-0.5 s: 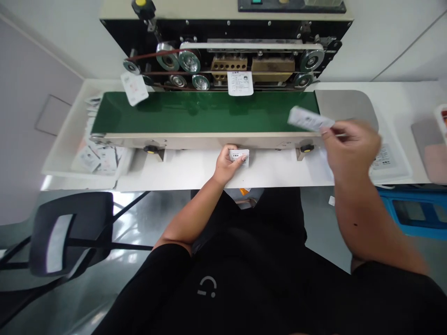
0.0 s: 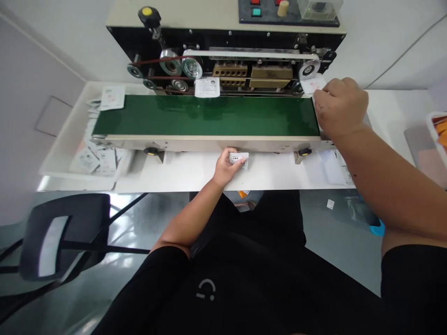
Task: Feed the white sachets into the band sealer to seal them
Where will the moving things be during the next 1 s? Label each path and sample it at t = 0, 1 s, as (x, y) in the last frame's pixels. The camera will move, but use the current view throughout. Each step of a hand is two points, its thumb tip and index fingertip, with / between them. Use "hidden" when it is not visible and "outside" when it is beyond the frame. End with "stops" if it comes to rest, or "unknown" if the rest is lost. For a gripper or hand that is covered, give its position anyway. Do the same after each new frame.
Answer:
white sachet with red print: (312, 85) (240, 89)
left hand: (245, 160)/(235, 156) (235, 169)/(239, 155)
right hand: (319, 103)/(322, 110) (315, 132)/(318, 138)

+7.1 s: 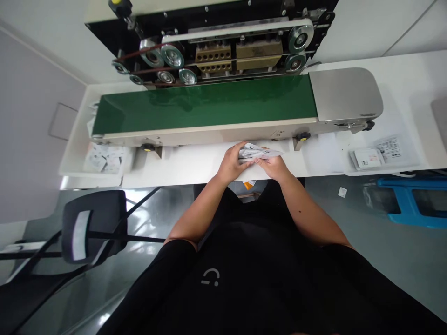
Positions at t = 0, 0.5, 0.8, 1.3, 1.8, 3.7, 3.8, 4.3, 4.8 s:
thick stack of white sachets: (256, 154) (244, 151) (244, 151) (243, 151) (245, 150) (246, 152) (246, 152) (244, 152) (247, 157)
white sachet with red print: hidden (308, 136) (315, 78) (296, 60) (126, 83) (126, 83) (126, 83) (126, 83) hidden
left hand: (254, 163)/(248, 145) (246, 159)/(238, 146) (245, 159)/(237, 146) (245, 158)/(237, 146) (246, 160)/(239, 146) (247, 160)/(241, 146) (247, 159)/(240, 146) (246, 159)/(239, 146) (248, 163)/(242, 148)
right hand: (253, 158)/(251, 150) (285, 139)/(271, 145) (313, 91)/(326, 108) (305, 56)/(314, 75) (269, 145)/(268, 141) (320, 79)/(334, 62) (302, 92)/(318, 67) (247, 84)/(271, 74) (260, 159)/(256, 154)

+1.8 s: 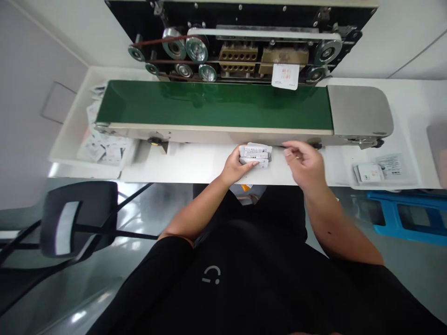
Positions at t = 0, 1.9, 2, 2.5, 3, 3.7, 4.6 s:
right hand: (284, 153)/(283, 148) (340, 94)/(356, 79) (322, 104)/(341, 83) (269, 89)/(294, 83) (270, 165)/(265, 159) (273, 158)/(270, 158) (275, 149)/(276, 147)

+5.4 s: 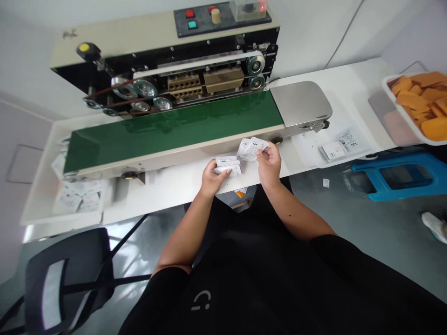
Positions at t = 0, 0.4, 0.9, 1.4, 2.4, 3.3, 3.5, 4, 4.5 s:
white sachet with black print: (252, 148) (251, 148) (271, 84) (108, 120) (108, 120) (108, 120) (108, 120) (108, 120) hidden
white sachet with red print: hidden hidden hidden hidden (249, 88) (182, 104) stops
white sachet with black print: hidden hidden hidden hidden hidden (238, 161) (267, 140) (279, 83) (241, 90)
right hand: (257, 150)/(259, 144) (255, 150)/(255, 146) (282, 89)/(278, 82) (265, 128)/(261, 121) (265, 87)/(263, 91) (242, 158)/(244, 161) (274, 134)/(271, 135) (280, 89)/(280, 82) unknown

